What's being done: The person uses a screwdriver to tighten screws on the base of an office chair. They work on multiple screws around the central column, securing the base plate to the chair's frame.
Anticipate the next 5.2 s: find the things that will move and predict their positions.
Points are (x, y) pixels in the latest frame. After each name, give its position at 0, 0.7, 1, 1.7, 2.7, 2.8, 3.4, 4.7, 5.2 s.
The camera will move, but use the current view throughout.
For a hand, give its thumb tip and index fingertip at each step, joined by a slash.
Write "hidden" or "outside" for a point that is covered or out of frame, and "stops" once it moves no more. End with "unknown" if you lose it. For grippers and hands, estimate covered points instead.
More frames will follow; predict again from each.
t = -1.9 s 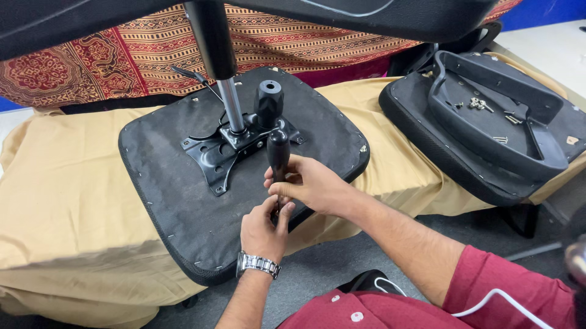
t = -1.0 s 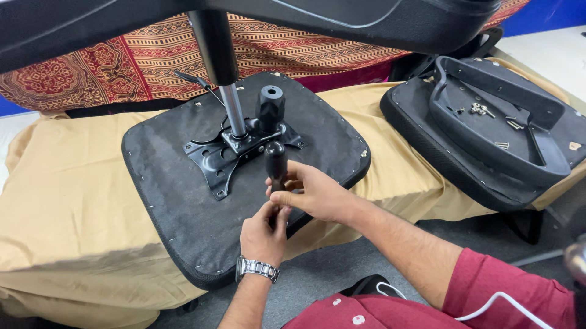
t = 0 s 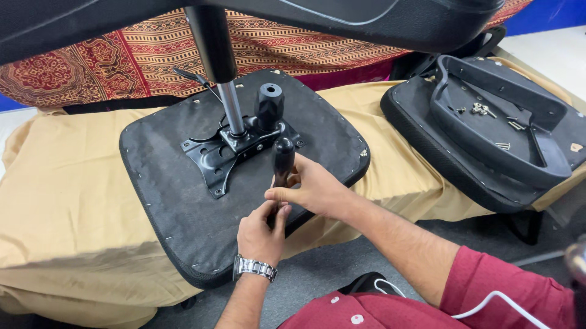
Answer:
right hand: (272, 195)/(276, 179) (270, 194)/(274, 180) (270, 196)/(273, 181) (270, 192)/(273, 179) (273, 193)/(267, 180) (271, 195)/(265, 182) (273, 194)/(264, 181) (271, 201)/(265, 190) (272, 197)/(273, 181)

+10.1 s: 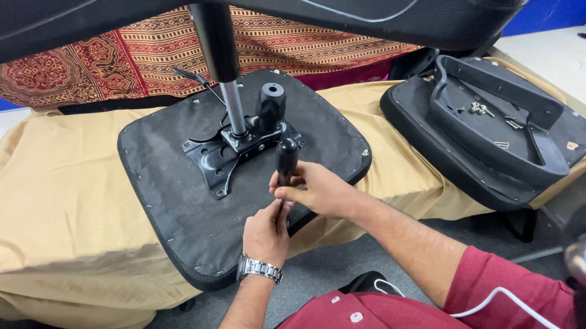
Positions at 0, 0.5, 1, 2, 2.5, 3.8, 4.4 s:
black-handled screwdriver: (285, 175) (284, 176) (281, 174) (283, 175) (274, 179) (272, 172) (277, 173)
right hand: (273, 195)/(272, 186) (276, 199)/(281, 177) (276, 194)/(268, 184) (274, 198)/(280, 182) (271, 203)/(266, 181) (273, 189)/(261, 176) (273, 197)/(273, 174)

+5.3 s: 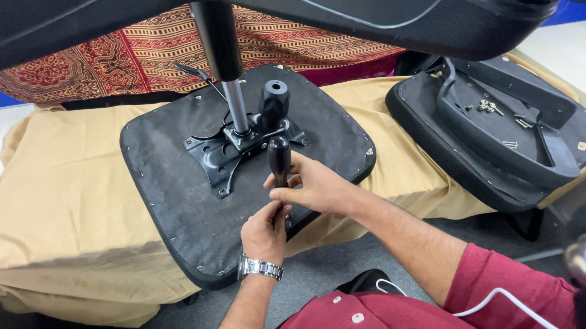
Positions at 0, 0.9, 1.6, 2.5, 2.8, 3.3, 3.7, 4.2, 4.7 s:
black-handled screwdriver: (280, 174) (279, 170) (275, 170) (270, 175) (275, 172) (292, 169) (331, 161) (353, 210) (430, 179)
left hand: (287, 205)/(283, 205) (286, 203)/(286, 201) (286, 203)/(283, 204) (290, 207)/(282, 207) (287, 205)/(284, 205) (294, 224)/(281, 210) (292, 231)/(285, 218) (340, 229)/(339, 228) (414, 208)/(411, 207)
right hand: (274, 196)/(273, 176) (274, 190)/(267, 179) (272, 189)/(262, 173) (270, 195)/(274, 176) (268, 193)/(267, 181) (277, 189)/(284, 176) (311, 166)/(316, 166) (333, 211)/(340, 221) (409, 182)/(408, 190)

